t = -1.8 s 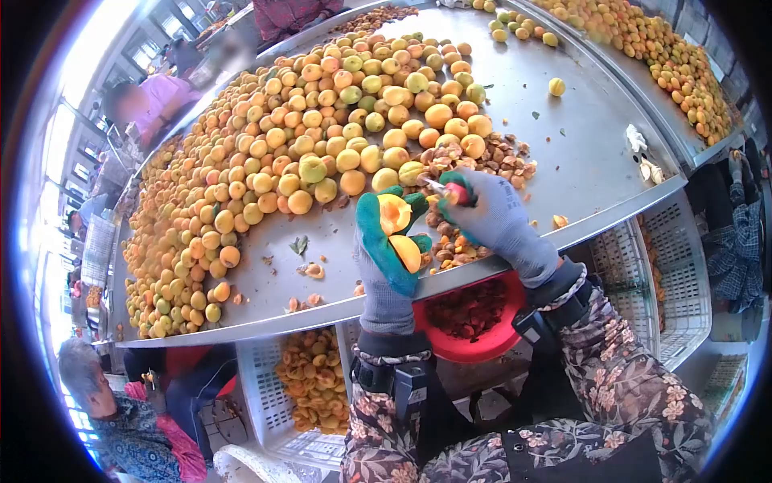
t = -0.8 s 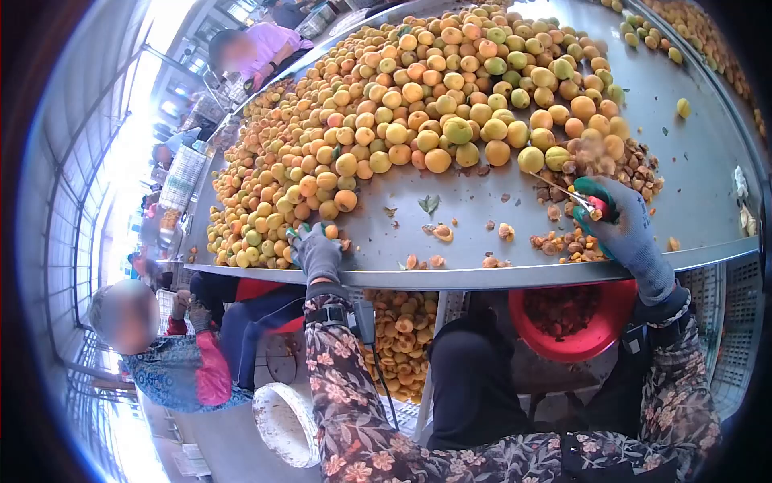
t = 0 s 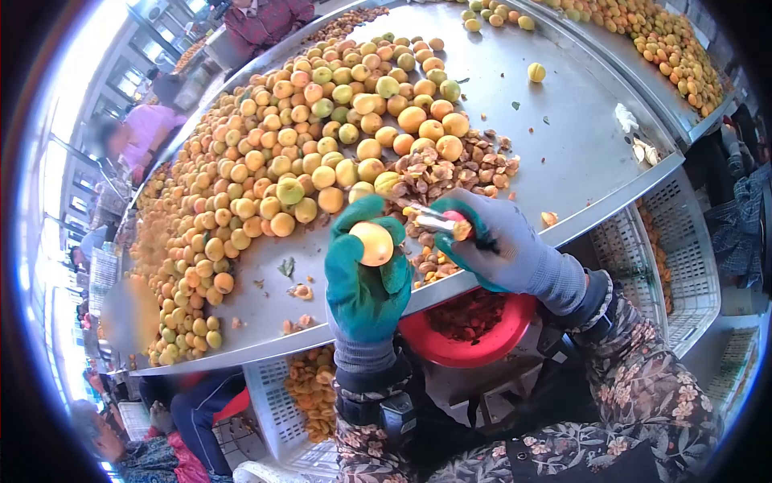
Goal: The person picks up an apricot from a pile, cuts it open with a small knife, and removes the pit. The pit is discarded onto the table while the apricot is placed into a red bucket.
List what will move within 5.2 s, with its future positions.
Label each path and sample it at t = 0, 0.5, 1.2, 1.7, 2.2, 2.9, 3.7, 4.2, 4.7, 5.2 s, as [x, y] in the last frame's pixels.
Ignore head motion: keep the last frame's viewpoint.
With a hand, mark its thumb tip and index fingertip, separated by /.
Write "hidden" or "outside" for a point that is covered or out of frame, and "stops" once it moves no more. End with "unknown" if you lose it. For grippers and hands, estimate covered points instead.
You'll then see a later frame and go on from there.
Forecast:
small knife with red handle: [432, 219] [407, 232] [395, 234] [432, 186] [436, 241] [434, 244] [431, 237] [412, 235] [488, 192] [418, 240]
orange-yellow apricot: [370, 244] [382, 235] [377, 238] [355, 239] [364, 247] [371, 247] [373, 233] [367, 226] [381, 225] [401, 233]
left hand: [344, 243]/[366, 210] [411, 243]/[366, 203] [364, 232]/[374, 218] [365, 258]/[349, 216] [376, 265]/[359, 219] [381, 260]/[349, 217] [367, 244]/[348, 203] [381, 237]/[359, 206] [337, 221]/[388, 214] [389, 230]/[403, 218]
right hand: [445, 246]/[440, 212] [422, 261]/[416, 229] [415, 252]/[401, 223] [443, 208]/[440, 174] [443, 250]/[438, 224] [463, 245]/[448, 222] [446, 247]/[438, 220] [435, 245]/[427, 219] [450, 221]/[444, 187] [415, 253]/[400, 207]

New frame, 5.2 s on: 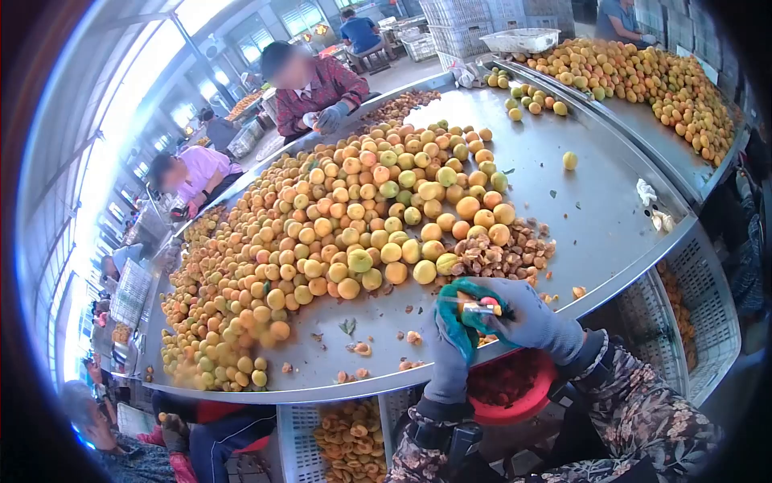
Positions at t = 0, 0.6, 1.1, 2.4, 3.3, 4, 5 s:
small knife with red handle: [479, 307] [482, 282] [456, 327] [523, 246] [517, 233] [497, 223] [555, 229]
orange-yellow apricot: [464, 302] [453, 302] [444, 302] [476, 309] [475, 311] [479, 308] [485, 313]
left hand: [458, 298]/[467, 290] [441, 295]/[437, 288] [460, 319]/[443, 286] [452, 292]/[475, 287] [459, 290]/[474, 286] [455, 290]/[470, 287] [474, 295]/[482, 280]
right hand: [476, 317]/[467, 281] [463, 300]/[458, 284] [465, 334]/[453, 305] [486, 256]/[472, 240] [475, 256]/[468, 240] [456, 255]/[453, 240] [502, 252]/[513, 230]

